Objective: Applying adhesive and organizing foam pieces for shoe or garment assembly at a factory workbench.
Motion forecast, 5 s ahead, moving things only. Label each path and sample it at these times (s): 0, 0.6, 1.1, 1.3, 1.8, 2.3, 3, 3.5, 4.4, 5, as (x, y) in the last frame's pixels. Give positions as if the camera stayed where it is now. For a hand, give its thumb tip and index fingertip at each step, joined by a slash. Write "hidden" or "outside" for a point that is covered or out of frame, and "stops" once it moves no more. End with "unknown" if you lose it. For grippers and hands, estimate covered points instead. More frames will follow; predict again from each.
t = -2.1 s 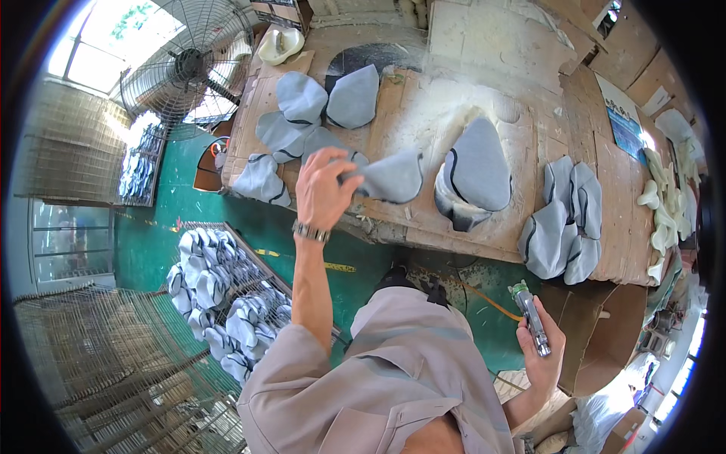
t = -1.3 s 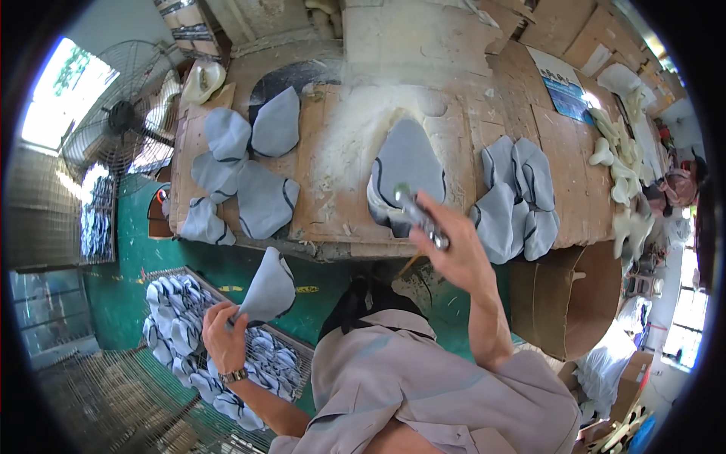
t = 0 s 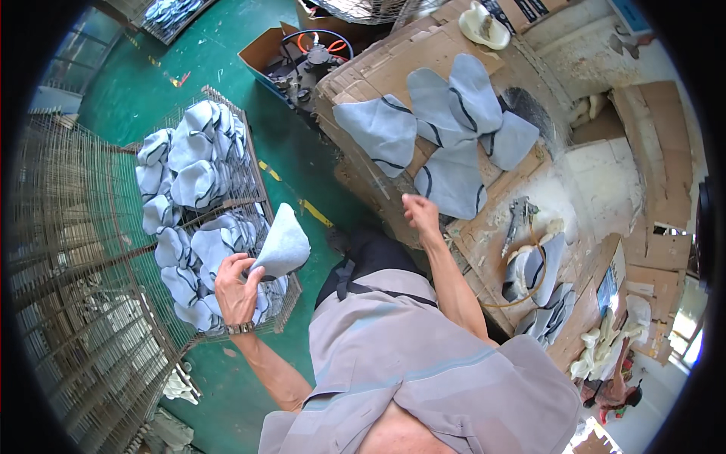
grey fabric cover with black seam: (284, 244) (239, 214) (179, 244) (128, 261) (112, 272) (215, 222) (122, 188) (161, 164) hidden hidden
grey fabric cover with black seam: (380, 131) (373, 131) (299, 116) (252, 115) (264, 120) (285, 98) (145, 112) (189, 127) hidden hidden
left hand: (260, 271)/(253, 263) (220, 240)/(214, 240) (156, 265)/(153, 264) (110, 285)/(105, 284) (91, 294)/(88, 293) (186, 243)/(184, 242) (113, 208)/(107, 210) (165, 173)/(157, 176) (267, 125)/(270, 122) (439, 143)/(428, 156)
right hand: (406, 197)/(405, 203) (398, 128)/(402, 128) (296, 102)/(301, 100) (260, 106)/(266, 105) (252, 101)/(261, 100) (289, 86)/(294, 85) (127, 107)/(136, 104) (190, 135)/(193, 136) (348, 185)/(349, 186) (504, 171)/(499, 175)

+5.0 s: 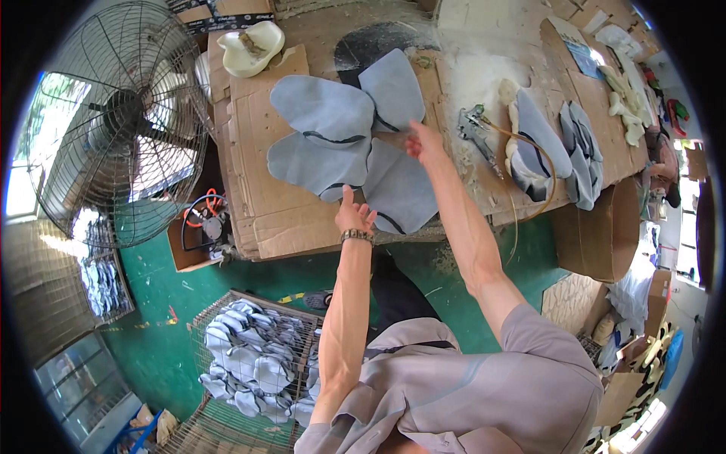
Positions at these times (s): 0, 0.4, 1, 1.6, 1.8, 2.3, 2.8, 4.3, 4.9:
pair of grey fabric covers: (321, 136) (301, 128) (202, 341) (237, 431) (247, 403) (255, 383) stops
grey fabric cover with black seam: (392, 91) (378, 80) (272, 190) (184, 367) (207, 350) (222, 336) stops
grey fabric cover with black seam: (399, 188) (399, 188) (399, 188) (399, 188) (399, 188) (399, 188) (396, 182) (246, 451) (267, 452)
left hand: (345, 186)/(353, 199) (305, 167)/(298, 171) (221, 375)/(218, 367) (256, 444)/(258, 444) (266, 403)/(270, 403) (289, 368)/(290, 364) (311, 374)/(312, 379) outside/(290, 450) (303, 426)/(305, 417)
right hand: (409, 123)/(412, 128) (378, 82)/(383, 79) (233, 230)/(229, 213) (182, 400)/(178, 392) (197, 368)/(199, 362) (298, 320)/(301, 309) (434, 202)/(438, 210) (239, 448)/(240, 442) (265, 448)/(265, 442)

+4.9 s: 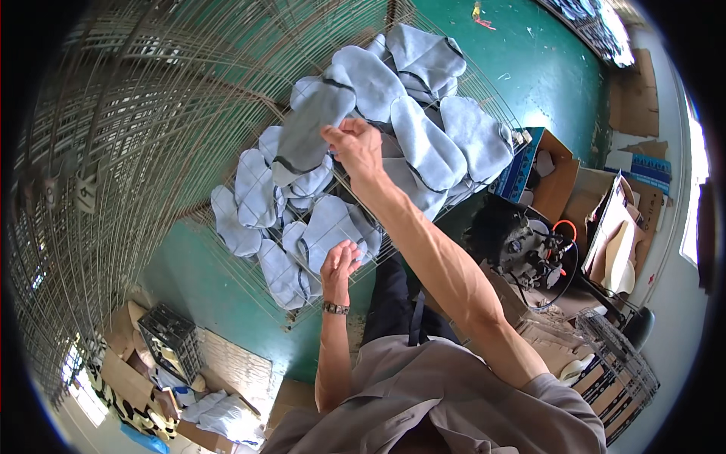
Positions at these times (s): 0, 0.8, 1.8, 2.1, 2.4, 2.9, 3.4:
bunch of grey fabric covers: (387, 447) (387, 447) (387, 447) (387, 447) (378, 446) outside outside
left hand: (346, 248)/(349, 241) (440, 284)/(440, 268) outside (384, 445)/(381, 435) (383, 448)/(379, 437) outside outside
right hand: (325, 129)/(333, 131) (456, 328)/(454, 323) (353, 435)/(355, 429) (357, 443)/(355, 429) (363, 443)/(362, 437) outside outside

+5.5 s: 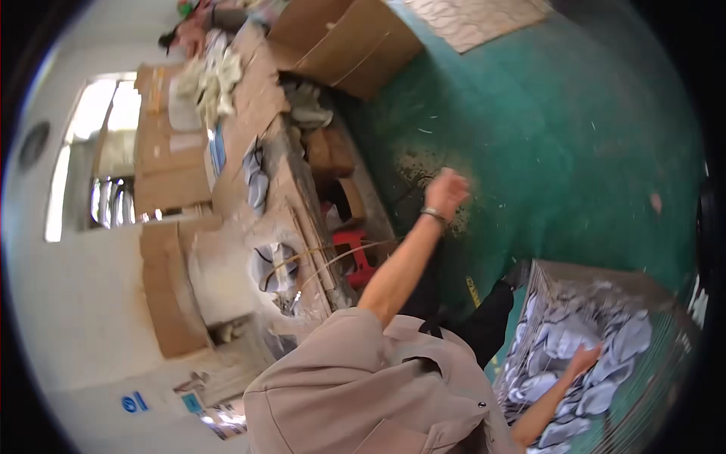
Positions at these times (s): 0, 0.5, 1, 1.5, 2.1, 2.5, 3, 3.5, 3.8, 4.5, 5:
small stack of grey fabric covers: (255, 176) (255, 176) (243, 169) (227, 114) outside hidden (560, 431) (562, 424) (557, 428) outside hidden
left hand: (458, 177)/(464, 184) (271, 169)/(246, 167) (249, 176)/(240, 166) (242, 147)/(235, 108) (558, 436)/(606, 434) unknown
right hand: (591, 336)/(608, 332) (499, 301)/(517, 292) (456, 260)/(472, 249) (420, 258)/(436, 244) outside/(585, 432) unknown

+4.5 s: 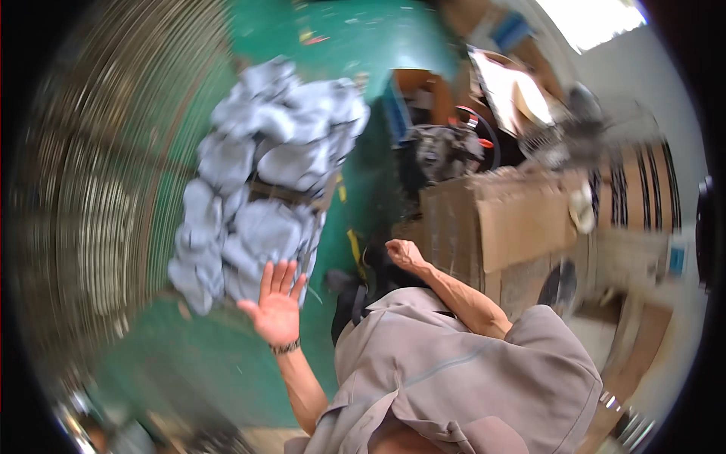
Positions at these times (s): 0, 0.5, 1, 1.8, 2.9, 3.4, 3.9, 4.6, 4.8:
bundle of grey and black fabric covers: hidden hidden hidden (417, 95) (411, 111) (424, 134) (415, 116) (410, 110) (407, 111)
left hand: (239, 301)/(272, 261) (410, 134)/(438, 143) (406, 107)/(419, 119) (401, 115)/(398, 116) (403, 101)/(402, 102) (403, 103)/(400, 105) (402, 100)/(400, 103) stops
right hand: (391, 249)/(388, 244) (465, 229)/(462, 223) (453, 188)/(448, 187) (427, 105)/(435, 94) (417, 113)/(423, 115) (429, 139)/(449, 140) (424, 123)/(427, 127) (417, 114)/(423, 106) (409, 114)/(409, 105)

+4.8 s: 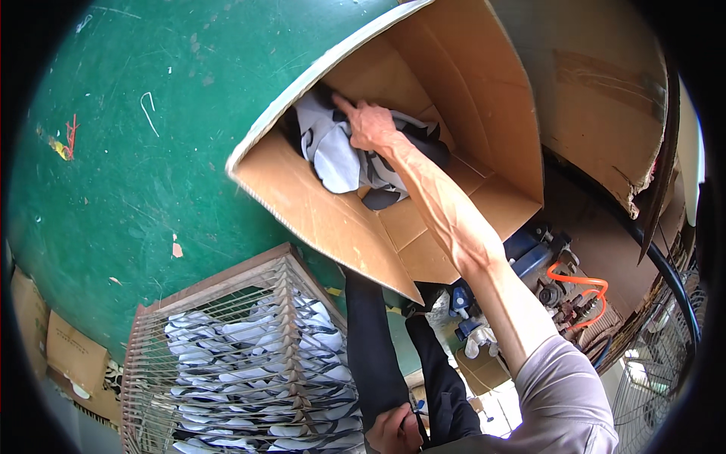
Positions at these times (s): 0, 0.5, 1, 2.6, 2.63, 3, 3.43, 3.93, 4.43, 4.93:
bundle of grey and black fabric covers: (352, 153) (354, 197) (530, 273) outside outside outside (581, 383) stops
bundle of grey and black fabric covers: hidden hidden (347, 147) outside outside outside outside (558, 423) (575, 424) (525, 379)
left hand: (407, 416)/(408, 411) (392, 383)/(384, 372) (353, 158)/(294, 136) outside outside outside outside (565, 430)/(569, 420) (576, 426)/(584, 424) (523, 374)/(524, 375)
right hand: (356, 132)/(336, 98) (386, 182)/(383, 170) (559, 273)/(556, 259) outside outside (569, 439)/(576, 437) (580, 372)/(588, 366) (540, 408)/(544, 401) (560, 375)/(565, 371) (567, 369)/(573, 359)

